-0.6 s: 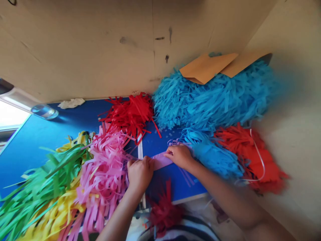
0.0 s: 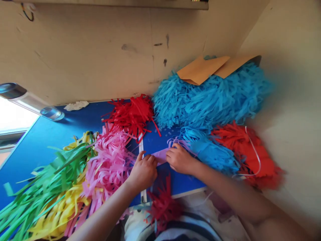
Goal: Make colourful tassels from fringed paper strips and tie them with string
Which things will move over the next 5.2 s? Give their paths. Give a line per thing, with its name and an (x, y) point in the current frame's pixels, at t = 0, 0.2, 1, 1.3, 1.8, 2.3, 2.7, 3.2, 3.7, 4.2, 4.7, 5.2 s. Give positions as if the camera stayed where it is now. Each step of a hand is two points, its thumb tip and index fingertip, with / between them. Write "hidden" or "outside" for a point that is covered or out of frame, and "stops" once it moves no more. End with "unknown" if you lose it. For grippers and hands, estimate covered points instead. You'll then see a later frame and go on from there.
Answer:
left hand: (156, 167)/(156, 166) (155, 165)/(157, 162) (149, 156)/(146, 163) (149, 157)/(149, 157) (155, 160)/(158, 157) (151, 155)/(154, 156) (150, 160)/(154, 160) (150, 160)/(149, 162) (150, 160)/(147, 162) (153, 160)/(156, 158) (154, 160)/(159, 158) (150, 161)/(152, 161)
right hand: (169, 161)/(169, 161) (169, 156)/(169, 157) (169, 148)/(172, 151) (171, 146)/(172, 146) (164, 152)/(165, 154) (163, 155)/(162, 151) (166, 152)/(165, 153) (171, 153)/(172, 154) (170, 149)/(172, 151) (161, 155)/(163, 157) (162, 156)/(163, 157) (170, 154)/(171, 155)

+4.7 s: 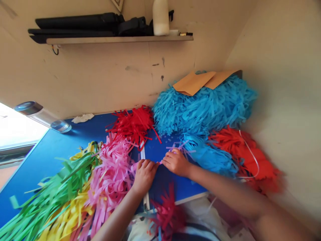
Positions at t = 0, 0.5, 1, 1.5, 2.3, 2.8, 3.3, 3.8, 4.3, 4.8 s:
light purple fringed paper tassel: (160, 163) (162, 164) (164, 164) (164, 165) (158, 162) (161, 181) (153, 184) (148, 188) (153, 187) (157, 187)
left hand: (155, 166)/(160, 164) (152, 167)/(154, 168) (157, 166)/(156, 169) (156, 165)/(155, 167) (156, 163)/(159, 164) (151, 169)/(154, 167) (139, 176)/(142, 174) (151, 161)/(151, 164) (157, 165)/(159, 167) (161, 173)/(162, 169)
right hand: (163, 161)/(164, 163) (171, 160)/(172, 160) (171, 159)/(174, 161) (173, 158)/(174, 160) (160, 161)/(161, 163) (152, 168)/(155, 166) (154, 160)/(153, 159) (167, 144)/(165, 146) (162, 165)/(161, 166) (162, 171)/(163, 172)

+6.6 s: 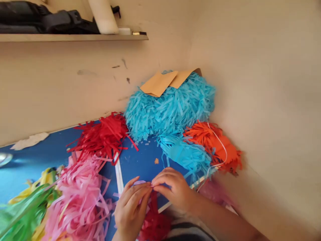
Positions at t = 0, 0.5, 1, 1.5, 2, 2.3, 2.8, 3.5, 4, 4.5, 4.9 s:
light purple fringed paper tassel: (145, 187) (144, 190) (142, 187) (140, 199) (138, 211) (139, 204) (143, 212) (148, 204) (145, 216) (142, 227) (142, 227)
white string: (224, 147) (224, 147) (224, 147) (222, 152) (198, 147) (208, 141) (148, 196) (153, 191) hidden hidden hidden
pile of green fringed paper: (20, 216) (20, 216) (20, 216) (20, 216) (20, 216) (20, 216) (20, 216) (20, 216) (20, 216) outside outside
right hand: (152, 186)/(151, 188) (152, 189)/(150, 192) (177, 157)/(176, 154) (214, 125)/(212, 126) (194, 133)/(192, 134) (228, 114)/(227, 113) (145, 201)/(151, 212) (151, 189)/(155, 196) unknown

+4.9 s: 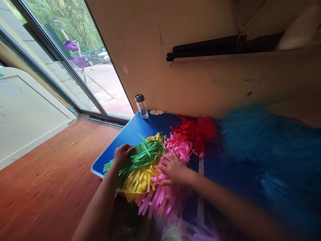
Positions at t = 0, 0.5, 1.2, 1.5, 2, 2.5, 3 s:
pile of green fringed paper: (135, 155) (122, 157) stops
left hand: (134, 146)/(131, 148) (145, 161)/(142, 161) (151, 181)/(150, 169) (145, 187)/(145, 184) (140, 183)/(143, 181) (142, 174)/(146, 174) (150, 166)/(153, 168)
right hand: (160, 185)/(158, 167) (170, 176)/(172, 169) (153, 162)/(155, 158) (164, 145)/(162, 141) (152, 168)/(153, 164) (165, 142)/(163, 137) (164, 159)/(163, 160)

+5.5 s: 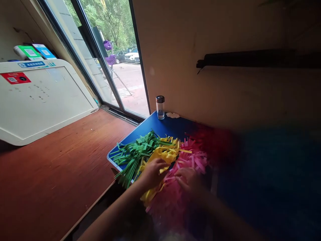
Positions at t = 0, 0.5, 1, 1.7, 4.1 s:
yellow fringed paper sheet: (161, 158) (160, 157) (162, 159) (161, 158) (245, 202)
left hand: (168, 172)/(170, 169) (168, 179)/(174, 178) (163, 167)/(163, 171) (160, 163)/(163, 164) (232, 204)/(241, 208)
right hand: (176, 177)/(174, 178) (180, 181)/(177, 181) (183, 182)/(181, 184) (174, 178)/(171, 174) (311, 222)/(298, 212)

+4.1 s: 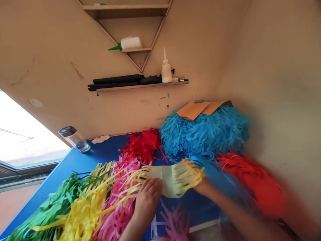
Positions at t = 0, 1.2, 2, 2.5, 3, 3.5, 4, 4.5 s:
yellow fringed paper sheet: (163, 181) (169, 183) (171, 185) (172, 185) (171, 187) stops
left hand: (158, 190)/(165, 187) (159, 181)/(159, 186) (166, 196)/(166, 188) (165, 188)/(168, 188) (163, 187)/(164, 190) (164, 193)/(166, 195) (163, 186)/(161, 193) (163, 192)/(165, 192)
right hand: (185, 166)/(182, 164) (175, 175)/(176, 178) (177, 194)/(173, 185) (179, 187)/(179, 190) (180, 187)/(180, 189) (180, 189)/(179, 193) (180, 182)/(184, 187) (177, 189)/(178, 190)

